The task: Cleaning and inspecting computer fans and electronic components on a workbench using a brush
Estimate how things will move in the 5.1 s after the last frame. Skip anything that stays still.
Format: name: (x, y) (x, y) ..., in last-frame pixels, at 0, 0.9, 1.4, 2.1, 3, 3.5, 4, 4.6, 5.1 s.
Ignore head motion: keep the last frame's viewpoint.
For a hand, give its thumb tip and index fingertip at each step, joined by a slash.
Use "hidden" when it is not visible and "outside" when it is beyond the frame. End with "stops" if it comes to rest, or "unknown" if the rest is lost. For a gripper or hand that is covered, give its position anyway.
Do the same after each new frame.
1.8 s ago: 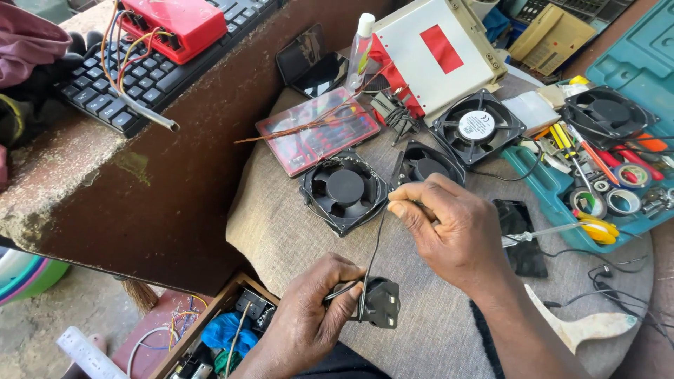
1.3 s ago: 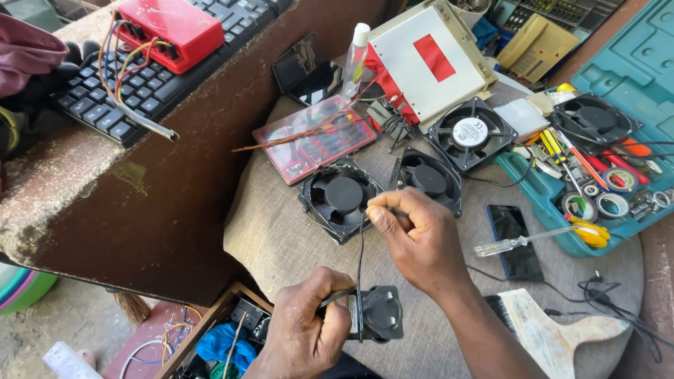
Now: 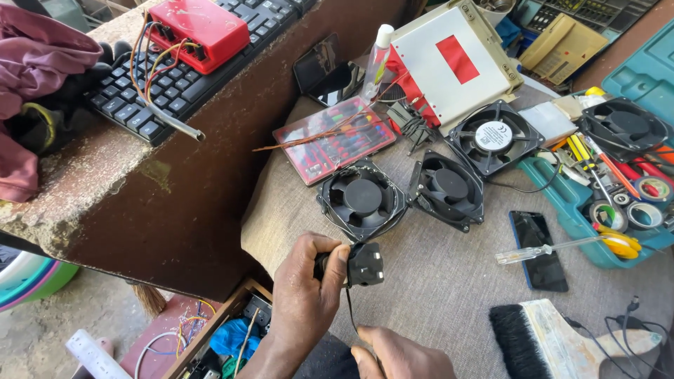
black power adapter with cable: (359, 265) (385, 305) (373, 310) (360, 279) (394, 297) (401, 275) (398, 304) (361, 256) (364, 247)
left hand: (347, 254)/(340, 255) (362, 285)/(361, 288) (351, 283)/(352, 287) (342, 263)/(337, 266) (372, 259)/(383, 266) (379, 257)/(375, 254) (382, 273)/(378, 288) (334, 227)/(346, 240) (345, 234)/(342, 236)
right hand: (358, 344)/(359, 333) (385, 265)/(375, 254) (375, 263)/(365, 253) (382, 344)/(389, 333) (410, 328)/(407, 335) (420, 337)/(424, 327) (426, 310)/(431, 305) (381, 298)/(375, 293) (383, 341)/(376, 310)

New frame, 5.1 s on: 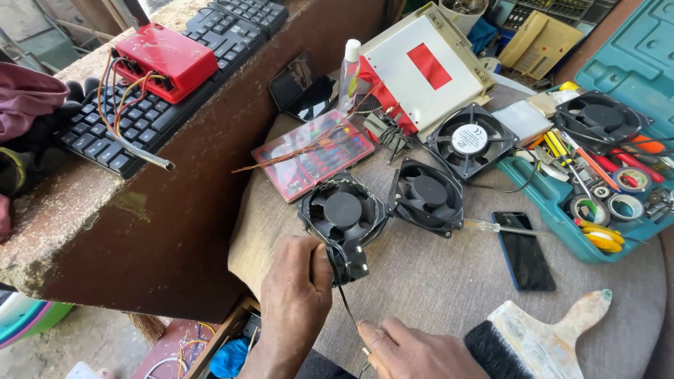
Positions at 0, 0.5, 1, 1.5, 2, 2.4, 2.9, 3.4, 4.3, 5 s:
black power adapter with cable: (347, 262) (362, 307) (366, 314) (363, 317) (336, 281) (340, 267) (364, 298) (370, 327) (365, 283) (383, 305)
left hand: (325, 250)/(322, 253) (344, 280)/(341, 286) (349, 286)/(341, 296) (344, 288)/(336, 302) (306, 260)/(319, 256) (310, 258)/(321, 241) (358, 282)/(347, 280) (358, 293)/(363, 297) (340, 263)/(340, 263) (377, 294)/(371, 299)
right hand: (373, 356)/(364, 325) (382, 254)/(362, 248) (353, 237)/(337, 226) (342, 234)/(338, 223) (359, 289)/(351, 276) (340, 342)/(342, 333) (356, 366)/(370, 364) (390, 288)/(383, 284) (349, 341)/(352, 319) (367, 350)/(371, 350)

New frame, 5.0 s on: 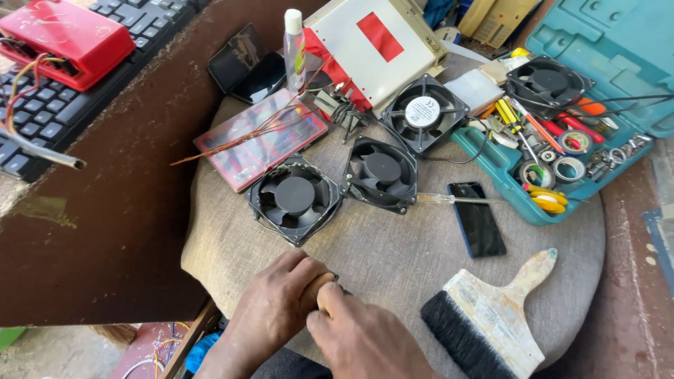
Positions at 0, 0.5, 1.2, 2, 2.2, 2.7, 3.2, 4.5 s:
black power adapter with cable: (337, 286) (336, 307) (335, 296) (336, 299) (339, 298) (334, 298) (339, 298) (340, 302)
left hand: (329, 276)/(324, 282) (331, 263)/(326, 273) (327, 279)/(332, 257) (329, 276)/(333, 272) (327, 271)/(330, 268) (328, 272)/(329, 271) (326, 267)/(332, 269) (332, 268)/(331, 261)
right hand: (323, 334)/(328, 333) (326, 283)/(321, 278) (351, 269)/(346, 271) (340, 287)/(340, 278) (340, 280)/(336, 273) (339, 277)/(337, 270) (336, 273)/(337, 269) (347, 279)/(345, 275)

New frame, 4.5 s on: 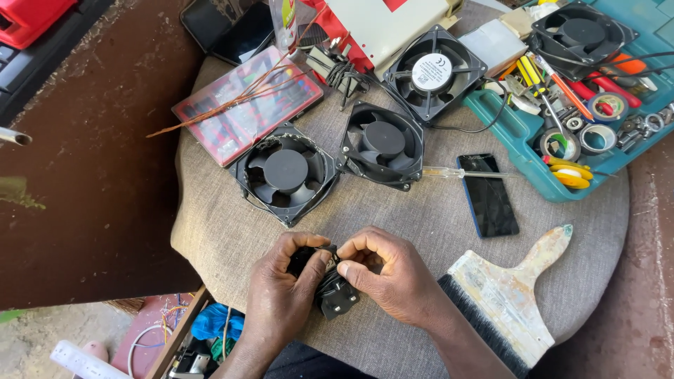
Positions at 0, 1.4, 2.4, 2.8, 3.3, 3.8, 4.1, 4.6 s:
black power adapter with cable: (334, 288) (326, 286) (329, 295) (334, 293) (334, 300) (329, 300) (325, 301) (332, 287)
left hand: (326, 252)/(324, 244) (309, 270)/(319, 262) (313, 272)/(322, 267) (313, 272)/(321, 264) (318, 283)/(328, 262) (352, 324)/(334, 255) (346, 322)/(330, 258) (359, 324)/(335, 243)
right hand: (342, 265)/(339, 260) (336, 262)/(337, 251) (334, 267)/(328, 249) (351, 264)/(331, 247) (336, 261)/(330, 258) (349, 262)/(343, 260) (356, 263)/(348, 262) (373, 290)/(374, 266)

